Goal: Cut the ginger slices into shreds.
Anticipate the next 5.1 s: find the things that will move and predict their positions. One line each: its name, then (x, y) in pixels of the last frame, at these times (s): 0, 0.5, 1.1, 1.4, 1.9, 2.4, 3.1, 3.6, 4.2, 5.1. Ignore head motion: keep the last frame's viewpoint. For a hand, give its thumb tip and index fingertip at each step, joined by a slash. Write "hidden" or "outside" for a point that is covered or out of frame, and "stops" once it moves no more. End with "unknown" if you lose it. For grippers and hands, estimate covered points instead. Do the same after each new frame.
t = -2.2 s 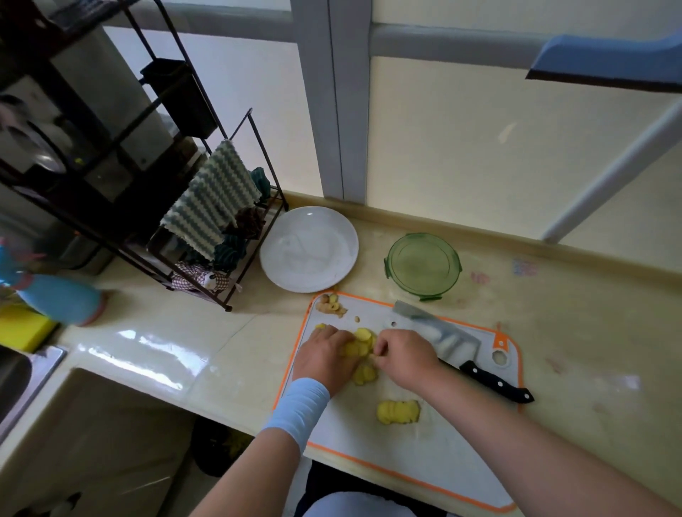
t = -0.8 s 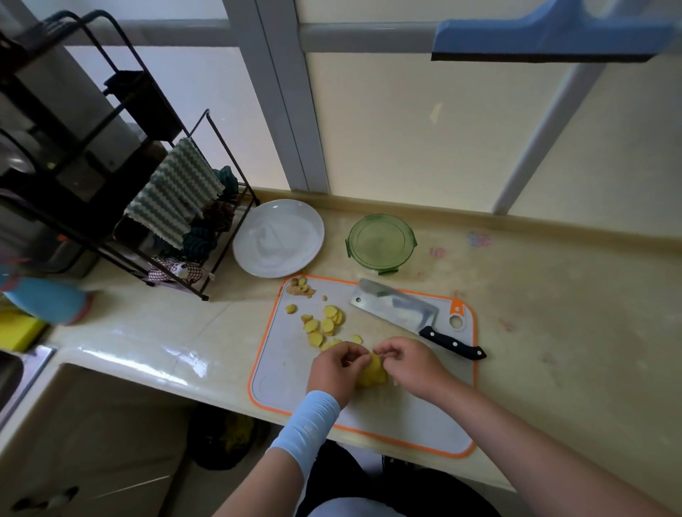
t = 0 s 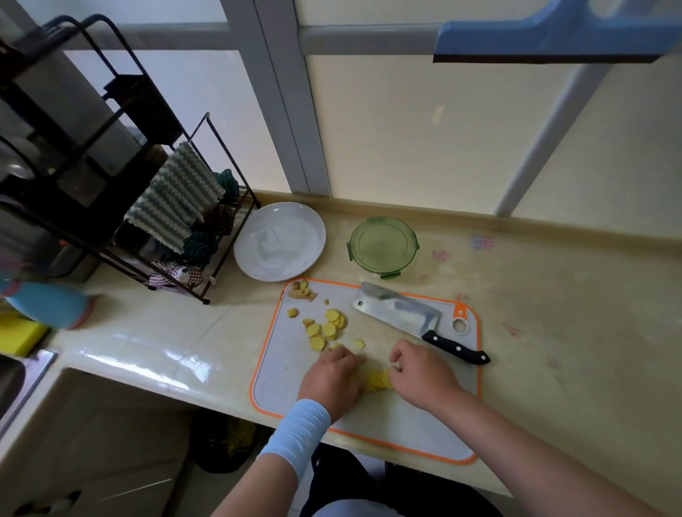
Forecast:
cleaver with black handle: (418, 320) (418, 320) (418, 320) (418, 320) (418, 320) (418, 320) (410, 322) (402, 359) (388, 365) (392, 365)
loose pile of ginger slices: (325, 327) (328, 319) (315, 319) (310, 318) stops
left hand: (366, 372)/(366, 357) (328, 345)/(334, 338) (323, 328)/(331, 330) (341, 338)/(346, 334) (379, 387)/(376, 378) (380, 390)/(377, 380) (377, 376)/(378, 375) (373, 396)/(389, 387) (374, 391)/(386, 388) (373, 396)/(388, 387)
right hand: (392, 367)/(391, 359) (358, 345)/(350, 345) (351, 344)/(348, 341) (382, 340)/(382, 338) (395, 377)/(396, 381) (402, 372)/(399, 376) (437, 361)/(432, 330) (416, 392)/(419, 389) (412, 410)/(407, 392) (410, 391)/(409, 386)

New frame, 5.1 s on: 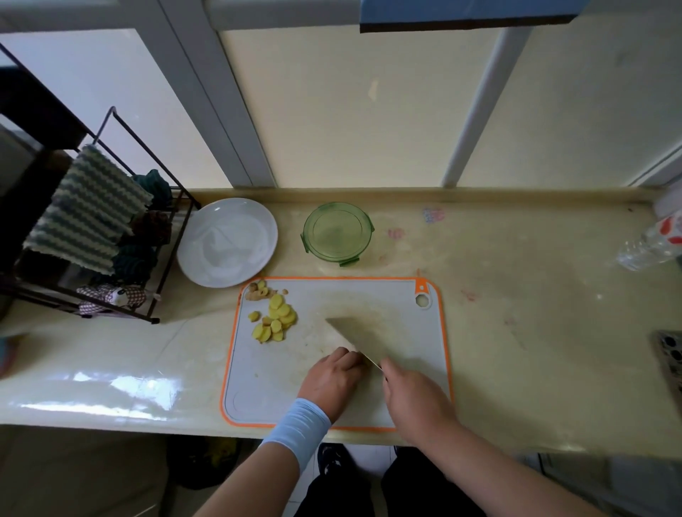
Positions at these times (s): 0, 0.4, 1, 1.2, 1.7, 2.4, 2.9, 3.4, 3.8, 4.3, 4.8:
cleaver with black handle: (363, 351) (362, 358) (345, 342) (363, 358) (353, 342) (358, 349) (348, 341) (375, 362) (343, 341) (369, 356) (359, 351)
left hand: (349, 385)/(363, 373) (351, 387)/(364, 373) (355, 383)/(365, 374) (353, 379)/(366, 370) (354, 379)/(364, 372) (353, 377)/(365, 370) (356, 377)/(365, 372) stops
right hand: (384, 374)/(383, 369) (392, 383)/(386, 368) (377, 365)/(370, 359) (393, 387)/(388, 374) (377, 366)/(372, 358) (385, 371)/(381, 365) (378, 365)/(371, 359) (407, 388)/(405, 389) (373, 362)/(370, 361) (395, 383)/(395, 384) (387, 376)/(394, 378)

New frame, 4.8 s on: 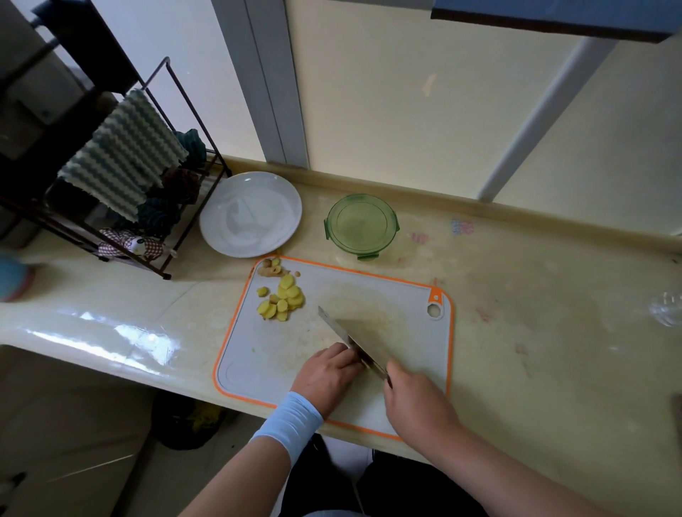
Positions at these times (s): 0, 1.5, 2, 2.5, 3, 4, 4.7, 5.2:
cleaver with black handle: (360, 348) (353, 343) (347, 340) (370, 362) (346, 340) (371, 364) (372, 365) (365, 361)
right hand: (385, 379)/(392, 382) (380, 369)/(385, 373) (375, 369)/(373, 367) (395, 390)/(401, 394) (373, 363)/(377, 366) (401, 393)/(402, 396) stops

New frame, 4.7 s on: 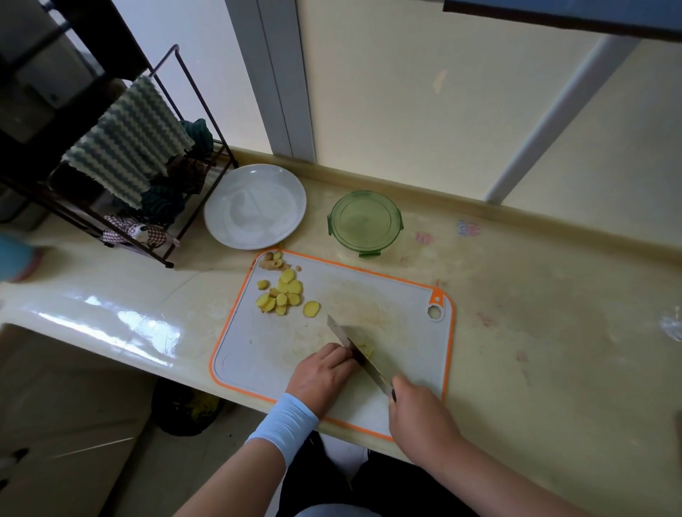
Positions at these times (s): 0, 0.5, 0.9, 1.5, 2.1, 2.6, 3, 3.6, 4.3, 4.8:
cleaver with black handle: (368, 364) (361, 359) (346, 343) (353, 352) (370, 370) (361, 357) (348, 345) (356, 353) (359, 359) (346, 342)
right hand: (393, 393)/(396, 397) (393, 392)/(394, 393) (373, 369)/(368, 362) (382, 384)/(379, 384) (397, 401)/(400, 406) (390, 389)/(393, 393) (374, 371)/(369, 366) (384, 388)/(385, 390) (388, 391)/(389, 394) (374, 374)/(370, 370)

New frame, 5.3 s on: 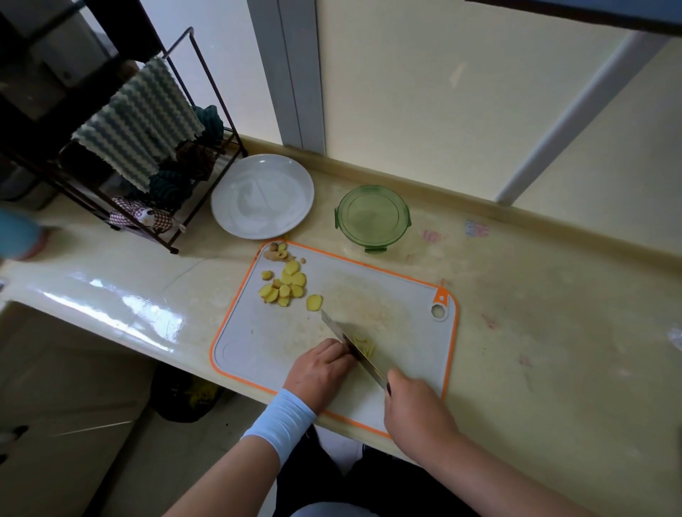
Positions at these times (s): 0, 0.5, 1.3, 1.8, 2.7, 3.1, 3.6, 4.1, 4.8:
cleaver with black handle: (361, 356) (355, 347) (353, 343) (344, 334) (347, 339) (364, 359) (352, 345) (359, 356) (357, 352)
right hand: (392, 390)/(393, 393) (383, 377)/(386, 381) (379, 374)/(382, 377) (371, 368)/(372, 369) (372, 371)/(374, 371) (392, 392)/(394, 397) (379, 378)/(376, 378) (396, 391)/(390, 390) (389, 389)/(384, 389)

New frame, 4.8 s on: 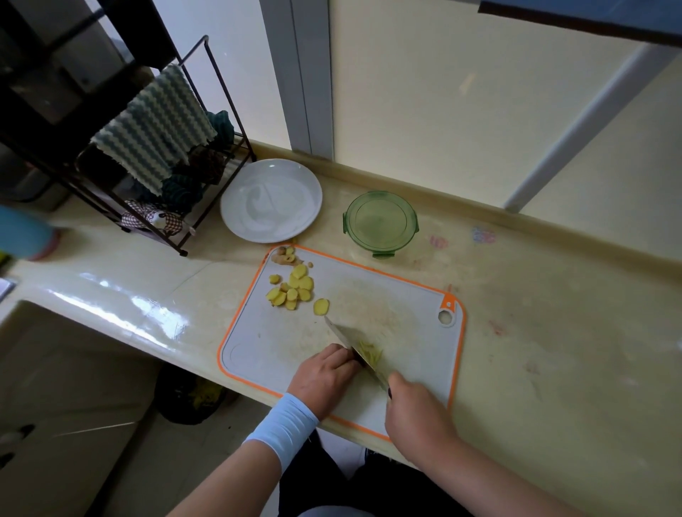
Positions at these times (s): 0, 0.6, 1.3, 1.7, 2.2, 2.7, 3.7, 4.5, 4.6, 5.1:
cleaver with black handle: (364, 357) (366, 358) (364, 359) (347, 341) (355, 351) (356, 352) (356, 353) (341, 341) (353, 351) (342, 341)
right hand: (396, 395)/(391, 395) (397, 396)/(395, 397) (393, 391)/(394, 394) (374, 371)/(374, 371) (386, 385)/(384, 385) (392, 386)/(385, 382) (388, 390)/(381, 386) (374, 375)/(372, 371) (385, 385)/(384, 386) (369, 371)/(366, 365)

